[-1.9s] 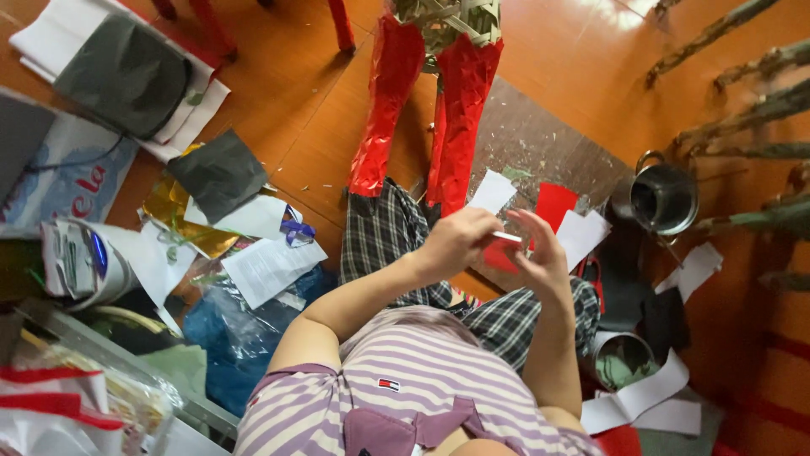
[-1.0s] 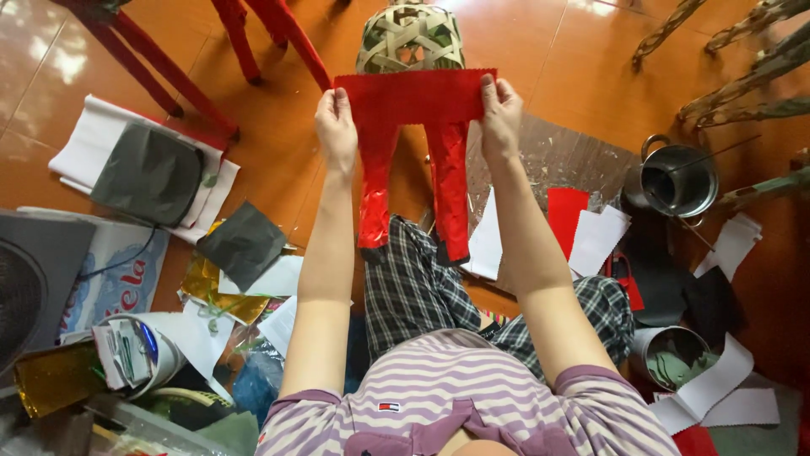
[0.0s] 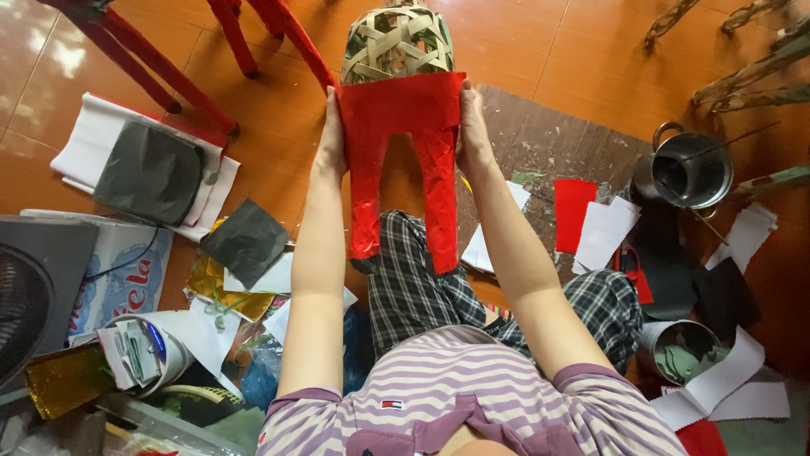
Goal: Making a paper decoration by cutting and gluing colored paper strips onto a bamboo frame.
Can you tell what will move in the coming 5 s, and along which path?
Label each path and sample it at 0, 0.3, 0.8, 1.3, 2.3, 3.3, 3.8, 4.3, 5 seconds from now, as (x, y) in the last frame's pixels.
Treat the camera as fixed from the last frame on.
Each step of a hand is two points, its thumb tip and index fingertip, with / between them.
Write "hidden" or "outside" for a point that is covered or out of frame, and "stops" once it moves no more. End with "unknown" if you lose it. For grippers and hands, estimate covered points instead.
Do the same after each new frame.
bamboo horse frame with red legs: (400, 108) (399, 111) (396, 106) (401, 104) (399, 113) (418, 99) stops
short red paper strip with white back: (400, 104) (399, 108) (395, 105) (400, 103) (400, 111) (399, 86) stops
short red paper strip with white back: (491, 231) (491, 231) (491, 231) (491, 231) (491, 231) (488, 206) (495, 213) (486, 211) (478, 214)
glue brush stick: (728, 143) (728, 143) (728, 143) (728, 143) hidden hidden (730, 190) (654, 191) (491, 214)
left hand: (327, 91)/(370, 92) (327, 95)/(371, 97) (323, 95)/(368, 96) (326, 96)/(366, 94) (324, 112)/(362, 109) (471, 248)/(472, 246) (471, 253)/(476, 239) (470, 247)/(473, 236) (471, 252)/(476, 248)
right hand: (473, 85)/(451, 85) (466, 89)/(424, 90) (476, 108)/(465, 89) (462, 108)/(447, 89) (490, 144)/(488, 126) (486, 259)/(486, 254) (702, 206)/(705, 206) (659, 233)/(663, 221) (511, 260)/(503, 241)

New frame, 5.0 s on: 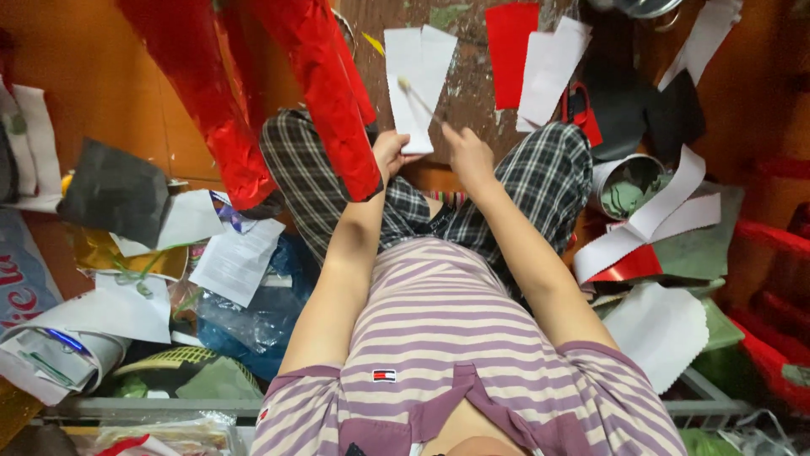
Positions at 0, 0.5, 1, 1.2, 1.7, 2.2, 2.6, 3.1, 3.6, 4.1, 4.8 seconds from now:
short red paper strip with white back: (408, 91) (415, 91) (411, 87) (409, 88) (407, 85) (409, 96) (426, 99) (495, 121) hidden outside outside
glue brush stick: (424, 105) (450, 170) (420, 60) (414, 53) (439, 57) (567, 24) (645, 3) (704, 11) stops
left hand: (411, 137)/(415, 128) (407, 125)/(415, 121) (404, 126)/(411, 121) (407, 126)/(414, 120) (403, 126)/(410, 123) (395, 144)/(403, 134) (433, 120)/(429, 115) (463, 107)/(467, 96) outside outside outside
right hand: (458, 145)/(444, 123) (473, 205)/(466, 193) (445, 104)/(431, 81) (440, 98)/(424, 73) (454, 99)/(443, 83) (499, 47)/(510, 20) outside (534, 88)/(496, 44) outside outside outside

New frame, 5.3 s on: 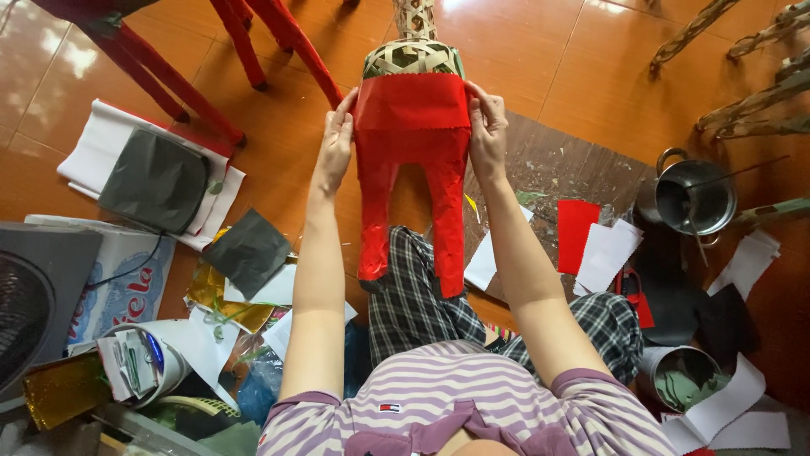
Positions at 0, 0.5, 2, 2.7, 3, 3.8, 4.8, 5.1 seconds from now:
bamboo horse frame with red legs: (413, 129) (414, 129) (419, 122) (418, 127) (419, 125) (430, 118) stops
short red paper strip with white back: (413, 143) (414, 143) (416, 140) (413, 144) (411, 139) (398, 101) stops
short red paper strip with white back: (413, 103) (412, 104) (414, 102) (412, 104) (408, 100) (398, 66) stops
short red paper strip with white back: (486, 256) (486, 256) (486, 256) (486, 256) (486, 256) (514, 215) (493, 220) (486, 219)
glue brush stick: (696, 231) (696, 231) (696, 231) (696, 231) (696, 231) hidden (641, 212) (523, 224)
left hand: (347, 116)/(355, 92) (349, 120)/(361, 94) (344, 103)/(359, 79) (346, 118)/(373, 117) (341, 117)/(377, 119) (466, 249)/(467, 248) (467, 259)/(473, 251) (470, 259)/(477, 250)
right hand: (472, 99)/(466, 84) (478, 106)/(468, 80) (470, 117)/(470, 79) (472, 119)/(466, 84) (482, 122)/(475, 94) (470, 267)/(472, 266) (652, 253)/(643, 247) (543, 247)/(543, 238)

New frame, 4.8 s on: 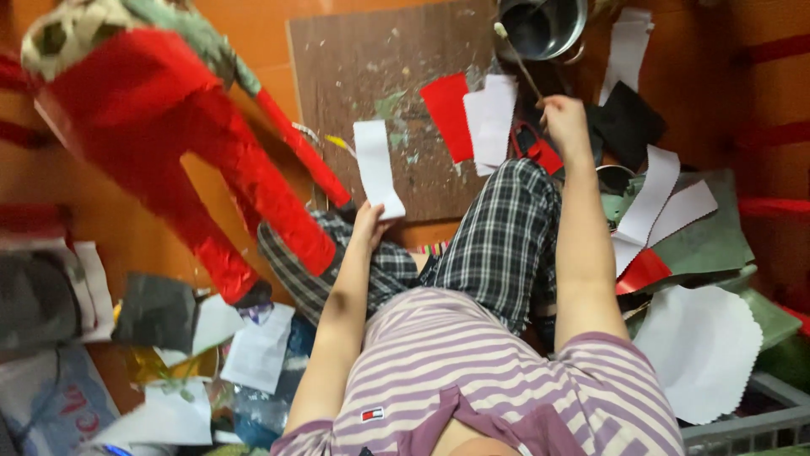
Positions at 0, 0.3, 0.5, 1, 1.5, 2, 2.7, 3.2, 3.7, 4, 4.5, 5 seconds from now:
short red paper strip with white back: (376, 168) (381, 164) (379, 168) (381, 160) (381, 162) (374, 163) (379, 166) (370, 174) (380, 163) (382, 160) (391, 170) (79, 58)
glue brush stick: (521, 67) (408, 151) (370, 153) (392, 221) (391, 172) (361, 136) (381, 146) (506, 72) (517, 51) stops
left hand: (383, 204)/(386, 191) (387, 201)/(389, 187) (383, 207)/(386, 194) (383, 194)/(390, 188) (381, 194)/(391, 189) (378, 196)/(388, 190) (381, 200)/(391, 195) (374, 199)/(381, 193) (385, 187)/(393, 181) (384, 187)/(367, 175) (357, 210)/(353, 199) (45, 117)/outside
right hand: (547, 107)/(538, 103) (442, 161)/(439, 150) (412, 167)/(405, 162) (431, 239)/(425, 231) (442, 205)/(424, 183) (399, 159)/(390, 150) (415, 170)/(404, 158) (531, 67)/(513, 66) (405, 216)/(386, 207) (402, 193)/(397, 191) (395, 172)/(387, 161) outside

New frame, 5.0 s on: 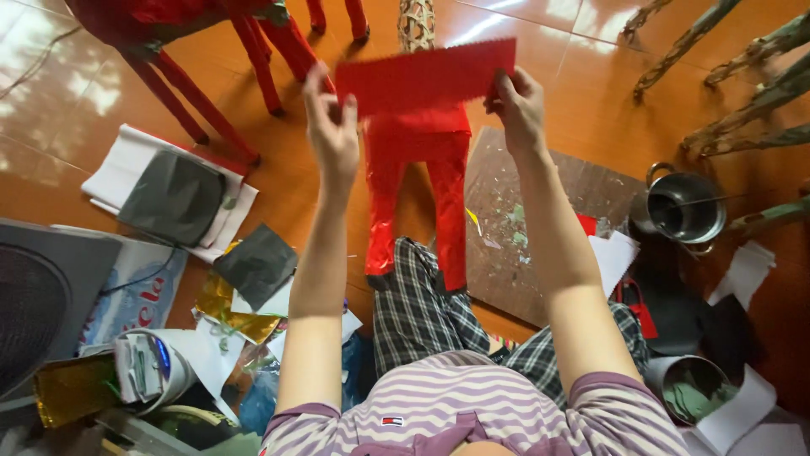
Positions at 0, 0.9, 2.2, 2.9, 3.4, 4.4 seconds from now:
bamboo horse frame with red legs: (418, 133) (418, 133) (427, 126) (442, 131) (415, 153) (410, 171)
short red paper strip with white back: (425, 79) (409, 90) (422, 101) hidden hidden hidden
left hand: (354, 100)/(335, 69) (355, 108)/(360, 88) (390, 233)/(371, 198) (390, 219)/(376, 179) (398, 172)/(393, 145) (360, 252)/(349, 243)
right hand: (502, 71)/(494, 82) (456, 94)/(455, 70) (448, 230)/(449, 198) (439, 241)/(454, 180) (426, 231)/(429, 212) (495, 289)/(498, 282)

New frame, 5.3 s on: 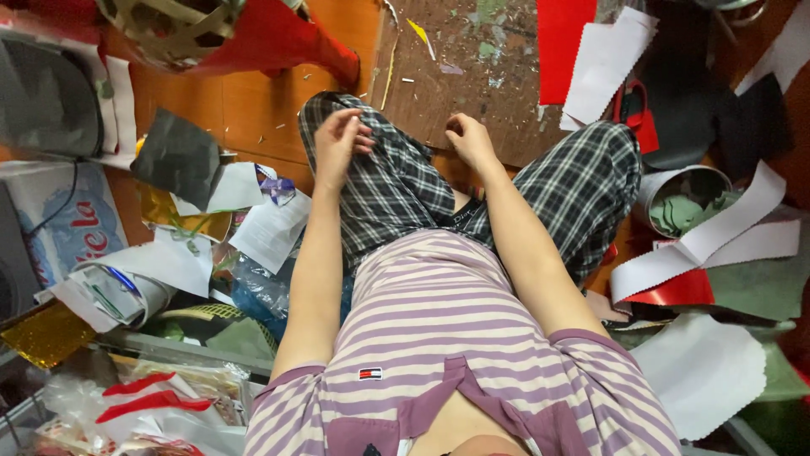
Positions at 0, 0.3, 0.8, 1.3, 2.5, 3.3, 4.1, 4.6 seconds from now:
long red paper strip with white back: (706, 238) (706, 238) (706, 238) (706, 238) (630, 232) (462, 176) (422, 176) (404, 158)
left hand: (353, 117)/(359, 111) (298, 141)/(298, 134) (224, 212)/(224, 210) (403, 168)/(405, 158) (383, 170)/(379, 165) (428, 137)/(456, 134) (413, 189)/(420, 123) (413, 143)/(426, 119)
right hand: (447, 131)/(448, 121) (455, 135)/(458, 124) (459, 125)/(459, 115) (543, 107)/(547, 97) (611, 230)/(621, 222) (366, 265)/(368, 257) (519, 88)/(476, 79) (432, 162)/(426, 149)

